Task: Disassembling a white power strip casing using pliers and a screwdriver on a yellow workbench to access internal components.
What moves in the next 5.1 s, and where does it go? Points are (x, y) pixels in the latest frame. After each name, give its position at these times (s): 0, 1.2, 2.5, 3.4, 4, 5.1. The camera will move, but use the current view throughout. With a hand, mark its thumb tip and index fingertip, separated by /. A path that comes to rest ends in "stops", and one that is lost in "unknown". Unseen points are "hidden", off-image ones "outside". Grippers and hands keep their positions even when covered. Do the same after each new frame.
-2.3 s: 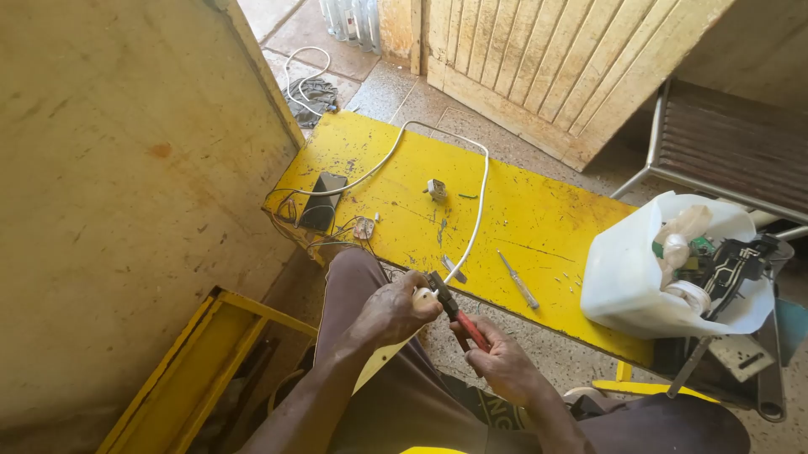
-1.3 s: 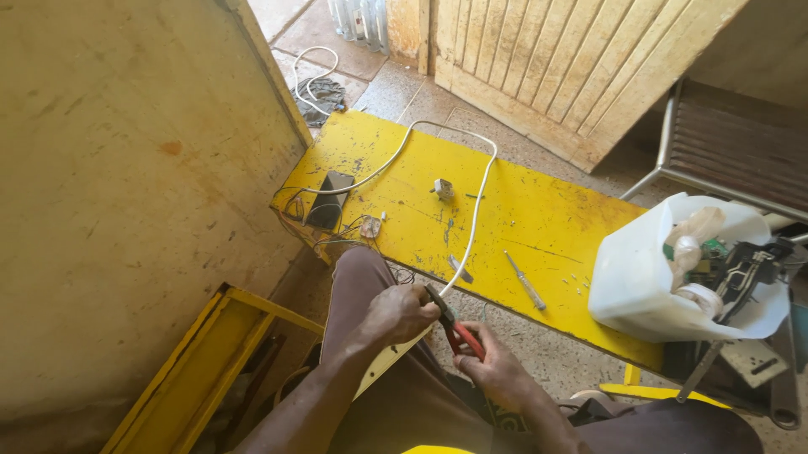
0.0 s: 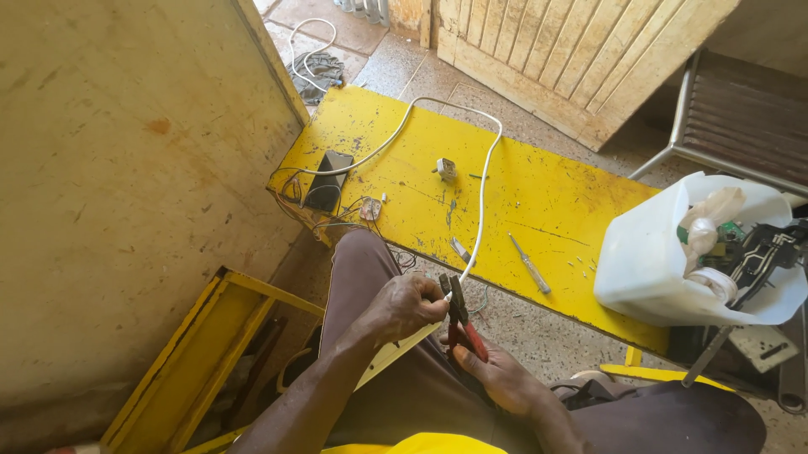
white power strip with cord: (385, 357) (364, 373) (316, 384) (331, 376) (314, 385) (321, 377)
right hand: (455, 348)/(439, 337) (446, 350)/(455, 308) (462, 363)/(471, 319) (458, 345)/(465, 362) (459, 354)/(470, 309) (456, 359)/(466, 314)

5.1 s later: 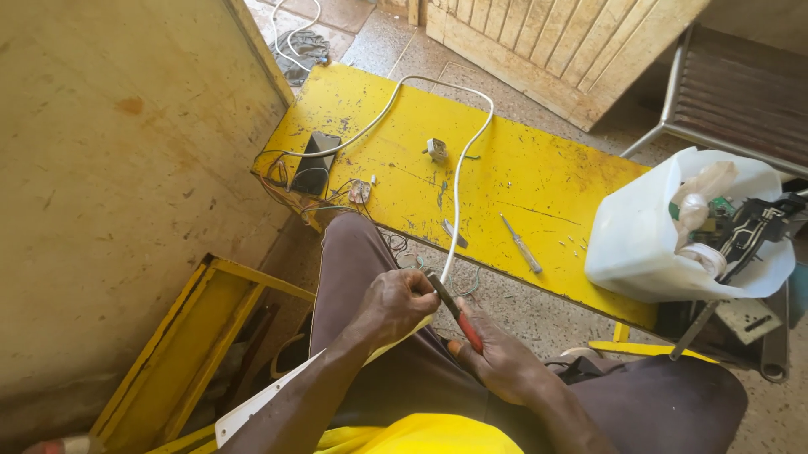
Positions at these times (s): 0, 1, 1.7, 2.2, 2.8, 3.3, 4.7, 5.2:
red-handled pliers: (456, 311) (465, 321) (462, 310) (460, 312) (468, 306) (479, 239) stops
white power strip with cord: (312, 362) (328, 356) (320, 359) (324, 360) (324, 354) (273, 400) hidden hidden
left hand: (433, 297)/(432, 307) (440, 294)/(437, 307) (439, 294)/(436, 304) (439, 291)/(435, 302) (419, 273)/(420, 279) (429, 283)/(428, 278) (429, 283)/(438, 289) (431, 284)/(436, 286)
right hand: (448, 340)/(458, 295) (458, 343)/(467, 355) (449, 327)/(465, 336) (450, 336)/(457, 293) (468, 331)/(468, 291) (485, 248)/(491, 237) (449, 243)/(443, 263) (467, 255)/(496, 247)

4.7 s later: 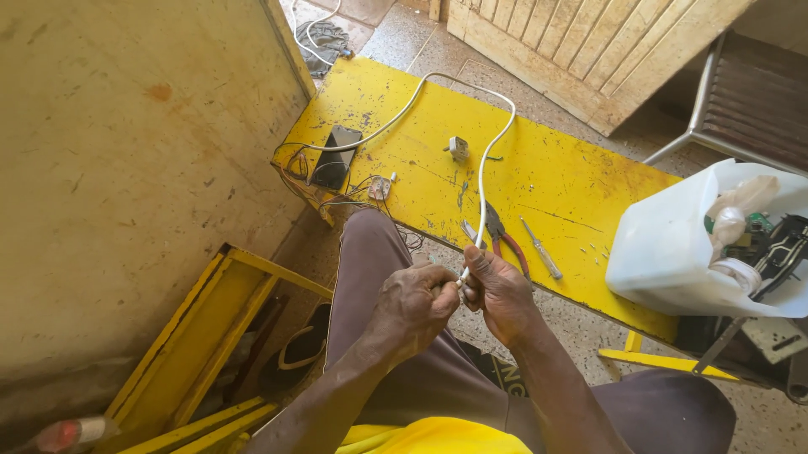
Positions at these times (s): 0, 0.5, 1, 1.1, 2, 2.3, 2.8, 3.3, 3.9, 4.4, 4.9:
red-handled pliers: (501, 240) (501, 238) (517, 242) (518, 267) (473, 309) (472, 309) (466, 310) stops
white power strip with cord: hidden hidden hidden hidden (340, 369) (342, 367) (335, 371) (331, 372) (328, 370) (326, 372) (321, 373)
left hand: (451, 285)/(460, 291) (453, 286)/(457, 288) (455, 286)/(453, 283) (452, 285)/(451, 285) (448, 290)/(443, 296) (448, 288)/(444, 293) (444, 286)/(441, 299) stops
right hand: (473, 245)/(464, 265) (488, 257)/(517, 251) (508, 275)/(515, 276) (508, 297)/(510, 295) (469, 337)/(466, 329) (455, 332)/(487, 285) (454, 328)/(454, 317) (449, 318)/(463, 340) (451, 335)/(467, 309) (452, 319)/(471, 338) (451, 331)/(444, 309)

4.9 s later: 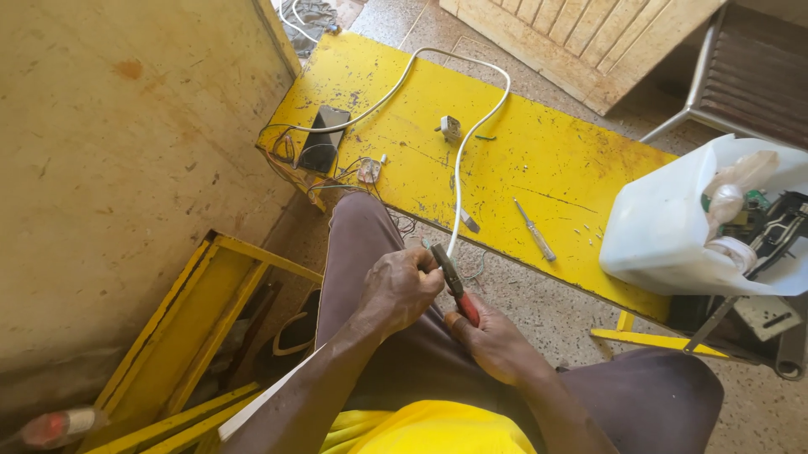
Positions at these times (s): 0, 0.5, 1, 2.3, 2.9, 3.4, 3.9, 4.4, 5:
white power strip with cord: (311, 357) (319, 351) (317, 352) (316, 348) (314, 347) (355, 346) (351, 339) (329, 332) (326, 333)
left hand: (438, 267)/(432, 283) (439, 269)/(432, 282) (440, 272)/(435, 282) (439, 271)/(433, 278) (440, 272)/(429, 280) (444, 282)/(434, 286) (437, 287)/(438, 316) (443, 276)/(435, 287) (444, 278)/(437, 280)
right hand: (444, 312)/(437, 290) (446, 312)/(448, 270) (447, 300)/(462, 324) (441, 300)/(457, 310) (445, 313)/(448, 273) (436, 310)/(451, 289) (450, 311)/(442, 296) (448, 311)/(444, 275) (450, 310)/(472, 325)

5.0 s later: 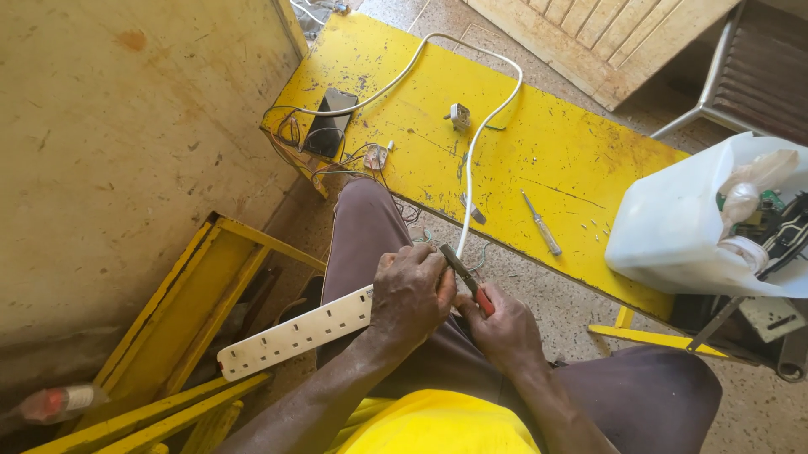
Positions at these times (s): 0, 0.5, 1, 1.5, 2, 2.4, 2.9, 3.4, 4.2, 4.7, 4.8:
left hand: (451, 269)/(444, 271) (447, 264)/(438, 275) (449, 268)/(443, 272) (440, 271)/(432, 282) (442, 276)/(436, 277) (446, 276)/(439, 278) (447, 271)/(439, 277) stops
right hand: (456, 301)/(477, 316) (458, 315)/(443, 332) (458, 304)/(463, 291) (453, 320)/(434, 312) (456, 325)/(439, 302) (452, 308)/(469, 334) (459, 313)/(456, 279) (451, 304)/(473, 328) (450, 298)/(459, 309) stops

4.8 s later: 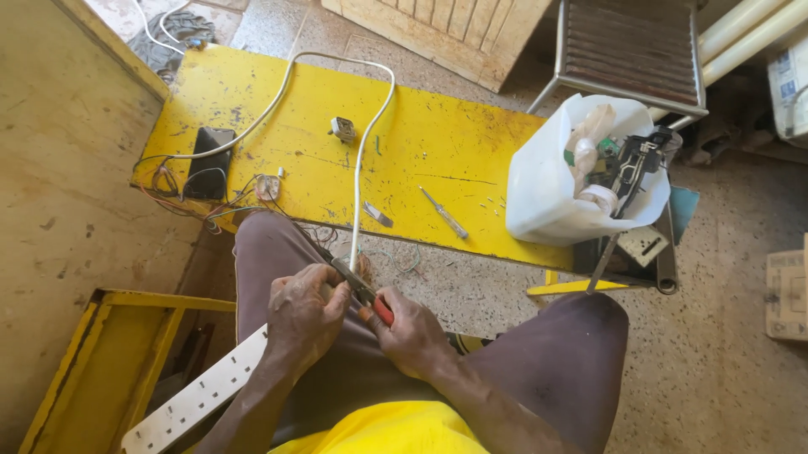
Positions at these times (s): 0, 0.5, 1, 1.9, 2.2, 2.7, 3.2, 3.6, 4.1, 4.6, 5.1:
red-handled pliers: (367, 293) (375, 301) (372, 305) (367, 301) (368, 309) (361, 307) (366, 300) (364, 307) (353, 299) (362, 306) (355, 318)
white power strip with cord: (231, 375) (230, 371) (233, 363) (228, 376) (230, 369) (231, 367) (224, 374) (229, 363) (228, 370) (213, 391) (213, 379)
left hand: (344, 283)/(341, 292) (350, 285)/(346, 293) (343, 287)/(342, 296) (341, 288)/(335, 292) (334, 289)/(330, 293) (335, 290)/(331, 290) (340, 291)/(335, 309) (334, 301)/(325, 316) (335, 289)/(327, 305) (344, 302)/(335, 325) (327, 309)/(330, 322)
right hand: (360, 312)/(379, 319) (369, 331)/(358, 287) (371, 331)/(351, 312) (359, 320)/(357, 322) (362, 330)/(351, 333) (354, 333)/(349, 321) (353, 317)/(375, 328) (347, 327)/(366, 341) (340, 324)/(342, 312) (352, 323)/(360, 312) (334, 345)/(357, 352)

